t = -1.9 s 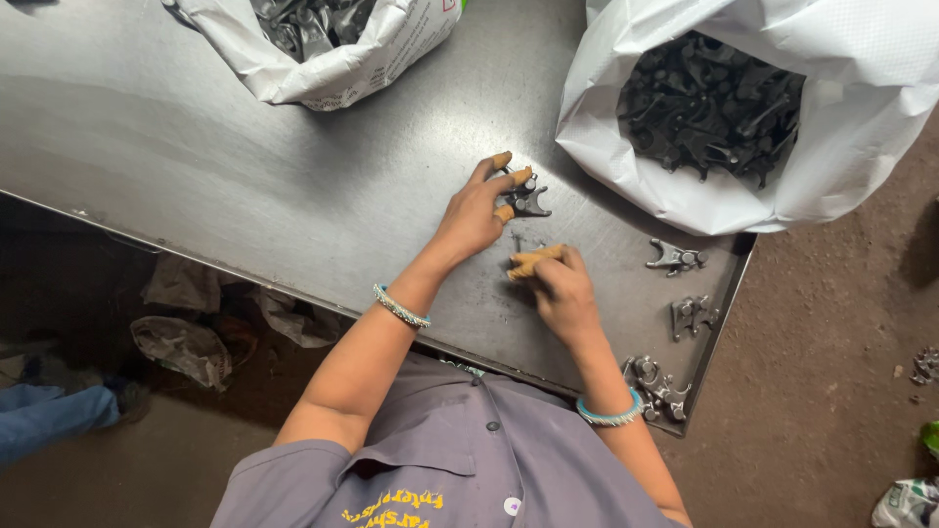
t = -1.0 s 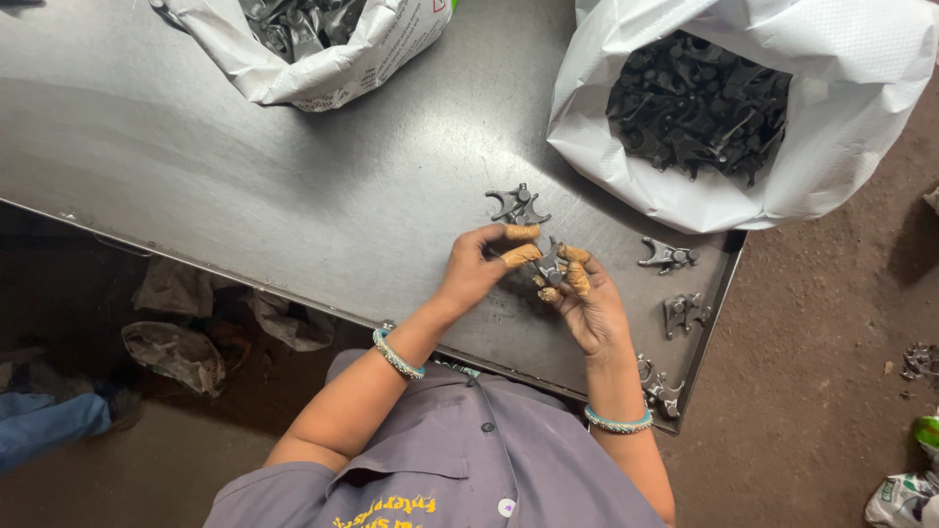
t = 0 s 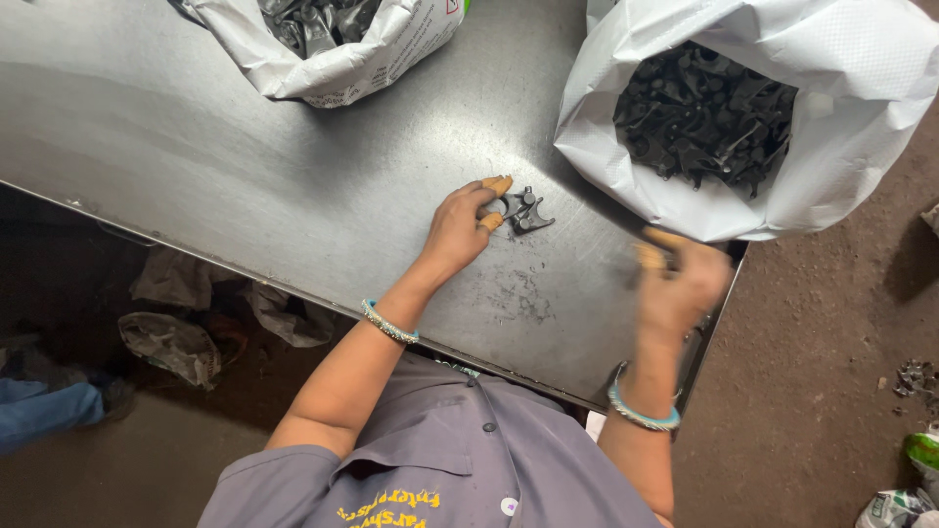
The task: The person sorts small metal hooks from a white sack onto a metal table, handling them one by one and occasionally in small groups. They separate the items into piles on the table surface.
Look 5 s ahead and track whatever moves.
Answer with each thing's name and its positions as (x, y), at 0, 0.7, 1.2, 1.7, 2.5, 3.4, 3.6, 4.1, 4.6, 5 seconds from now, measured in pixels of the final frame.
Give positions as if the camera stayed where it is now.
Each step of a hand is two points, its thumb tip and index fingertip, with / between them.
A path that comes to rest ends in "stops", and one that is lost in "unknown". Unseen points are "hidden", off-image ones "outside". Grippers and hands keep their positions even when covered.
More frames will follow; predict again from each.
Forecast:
small forked metal hook: (588, 268) (633, 275) (633, 275) (633, 275) (633, 275) (633, 275) (633, 275) (623, 277) (681, 293) (825, 346)
small forked metal hook: (528, 214) (534, 270) (555, 269) hidden hidden hidden hidden hidden hidden hidden
small forked metal hook: (505, 205) (505, 203) (510, 204) (508, 222) (547, 265) hidden hidden hidden hidden hidden
small forked metal hook: (670, 267) (670, 267) (670, 267) (670, 267) (670, 267) (670, 267) (670, 267) (648, 279) (726, 310) (850, 357)
left hand: (496, 217)/(500, 191) (486, 218)/(499, 195) (487, 222)/(503, 200) (488, 222)/(503, 190) (522, 266)/(526, 249) (485, 245)/(481, 221) (462, 232)/(450, 206) (464, 228)/(453, 201) (454, 235)/(449, 207) (459, 220)/(452, 193)
right hand: (631, 250)/(651, 235) (534, 280)/(559, 270) (574, 265)/(560, 256) (550, 242)/(539, 206) (566, 273)/(557, 250) (647, 227)/(678, 195) (639, 286)/(673, 248) (612, 289)/(634, 262) (650, 292)/(685, 283) (808, 334)/(841, 338)

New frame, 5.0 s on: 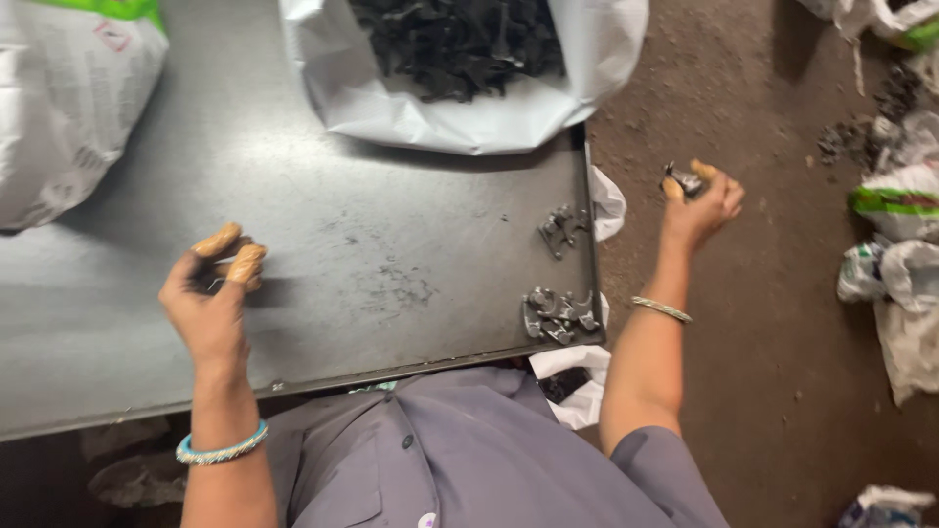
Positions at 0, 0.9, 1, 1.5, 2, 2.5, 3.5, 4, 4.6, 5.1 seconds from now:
small forked metal hook: hidden outside outside outside outside outside (231, 208) stops
small forked metal hook: hidden outside outside outside outside outside outside (277, 210) (358, 258) (363, 277)
small forked metal hook: hidden hidden hidden hidden outside outside outside outside (214, 295) (262, 287)
small forked metal hook: hidden hidden hidden hidden (60, 228) (147, 230) (220, 231) (266, 258) stops
small forked metal hook: hidden hidden hidden hidden hidden hidden outside outside (138, 289) (205, 272)
left hand: (252, 252)/(232, 228) outside outside outside (112, 234)/(64, 189) outside outside (28, 286)/outside (236, 295)/(182, 213) (272, 300)/(234, 233)
right hand: (670, 174)/(696, 163) (291, 251)/(249, 169) (299, 237)/(264, 157) (310, 227)/(289, 142) (252, 266)/(205, 202) (192, 266)/(134, 200) (257, 228)/(247, 186) (288, 221)/(274, 196) (368, 266)/(367, 238) (378, 262)/(367, 264)

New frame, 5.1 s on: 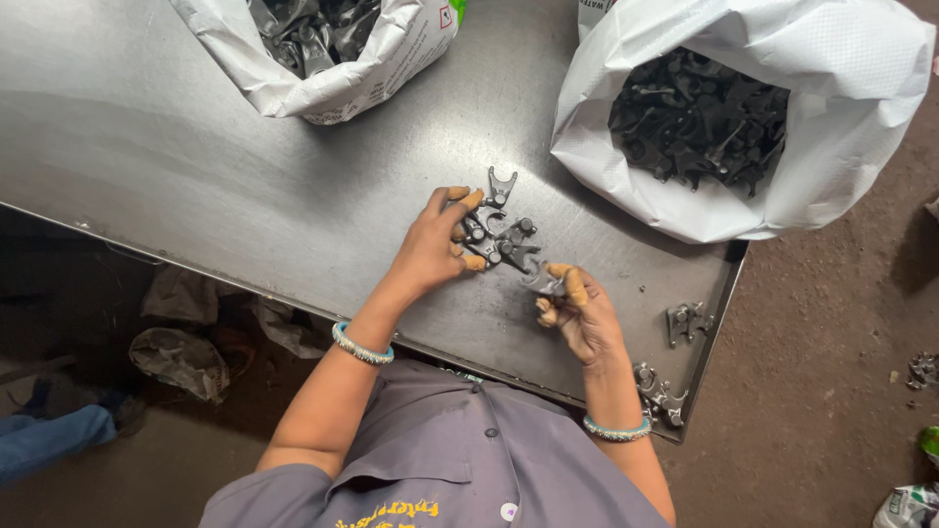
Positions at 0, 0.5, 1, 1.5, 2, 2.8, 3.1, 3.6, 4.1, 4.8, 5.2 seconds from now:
small forked metal hook: (500, 188) (500, 188) (500, 188) (500, 188) (500, 188) (500, 188) (500, 188) (545, 243) (547, 268) (535, 283) (841, 346)
small forked metal hook: (511, 249) (511, 249) (511, 249) (511, 249) (511, 249) (523, 270) hidden hidden hidden hidden hidden
small forked metal hook: (484, 251) (486, 253) (486, 253) (486, 253) (486, 253) (486, 253) (487, 252) (486, 258) (515, 253) stops
small forked metal hook: (518, 233) (524, 234) (562, 263) (552, 263) hidden hidden hidden hidden hidden hidden hidden
small forked metal hook: (483, 220) (484, 219) (484, 219) (484, 219) (484, 219) (480, 222) (483, 221) (477, 227) (504, 208) stops
left hand: (474, 265)/(479, 199) (475, 266)/(471, 208) (476, 259)/(469, 206) (524, 266)/(525, 234) (466, 239)/(461, 220) (488, 264)/(477, 198) (491, 276)/(486, 211) (486, 267)/(479, 215) (496, 247)/(494, 211) (521, 266)/(520, 264) (506, 217)/(511, 198)
right hand: (569, 276)/(550, 273) (539, 235)/(539, 211) (564, 280)/(583, 251) (574, 265)/(563, 253) (621, 215)/(627, 188) (554, 269)/(561, 245) (626, 188)/(628, 162) (533, 256)/(543, 233) (559, 280)/(580, 265) (540, 293)/(541, 280) (805, 329)/(838, 346)

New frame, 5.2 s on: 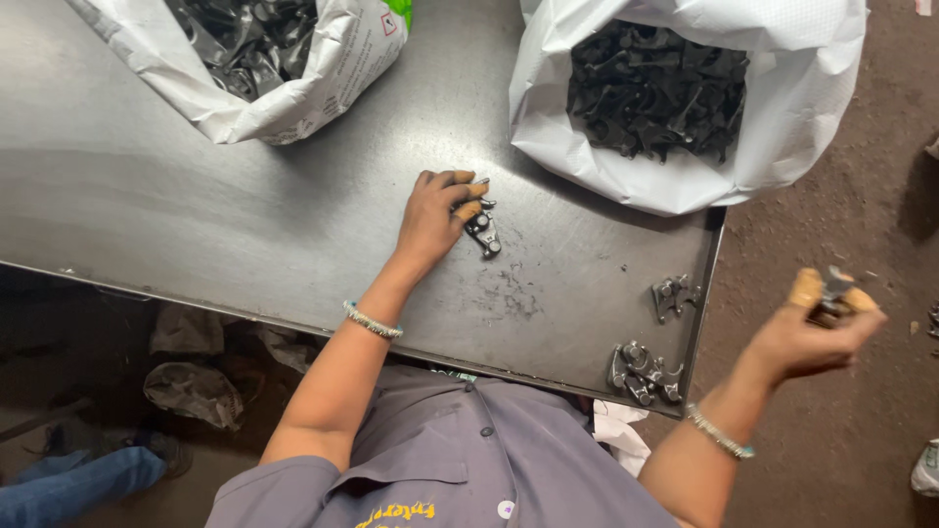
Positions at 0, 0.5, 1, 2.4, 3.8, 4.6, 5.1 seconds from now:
small forked metal hook: (489, 242) (489, 242) (527, 256) hidden hidden hidden hidden
small forked metal hook: (478, 198) (478, 193) (473, 211) (491, 228) (484, 228) (520, 236) (522, 242)
left hand: (477, 204)/(479, 184) (481, 207)/(481, 192) (483, 225)/(473, 202) (478, 243)/(477, 221) (463, 228)/(465, 226) (457, 235)/(465, 203) (495, 239)/(496, 229)
right hand: (794, 279)/(830, 292) (505, 267)/(529, 221) (542, 264)/(551, 237) (505, 246)/(514, 209) (599, 205)/(590, 189) (523, 248)/(532, 211) (532, 249)/(536, 208)

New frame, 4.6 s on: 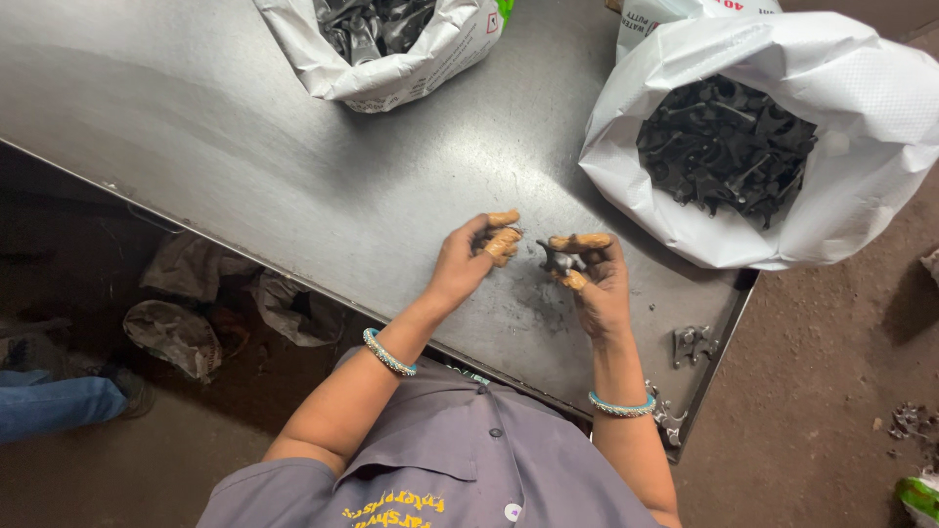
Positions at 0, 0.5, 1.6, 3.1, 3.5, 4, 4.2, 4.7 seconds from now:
left hand: (500, 244)/(514, 216) (536, 257)/(537, 247) (535, 269)/(540, 264) (521, 365)/(526, 335) (539, 365)/(546, 336) (547, 308)/(551, 284) (517, 291)/(520, 268) (507, 308)/(511, 278)
right hand: (561, 272)/(578, 239) (571, 274)/(581, 236) (573, 281)/(564, 256) (680, 516)/(686, 520) (660, 369)/(696, 343) unknown

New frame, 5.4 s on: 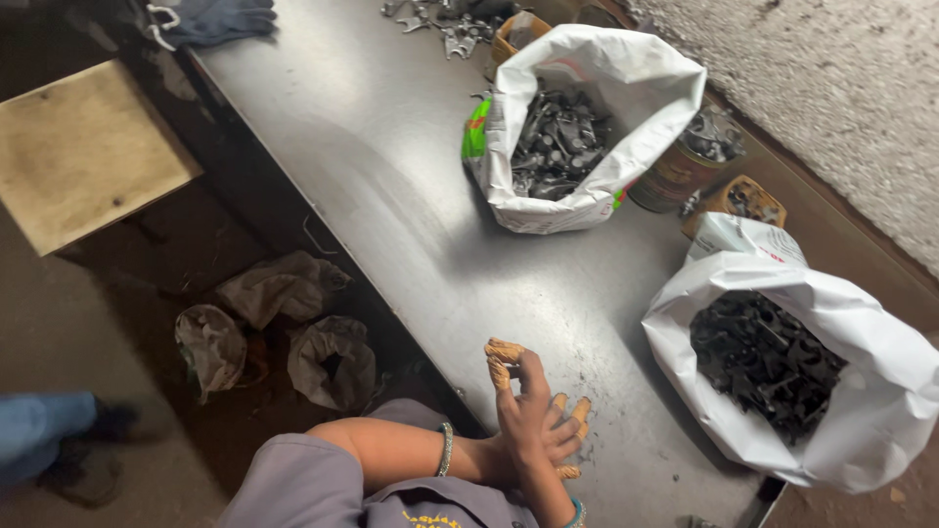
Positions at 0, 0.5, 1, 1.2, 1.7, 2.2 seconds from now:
left hand: (577, 469)/(585, 432) (586, 499)/(603, 441) (580, 506)/(601, 443) (577, 506)/(596, 443) (574, 502)/(590, 441) (564, 503)/(557, 484)
right hand: (503, 373)/(505, 351) (474, 369)/(478, 352) (469, 376)/(479, 363) (473, 378)/(480, 362) (470, 374)/(479, 362) (430, 403)/(438, 392)

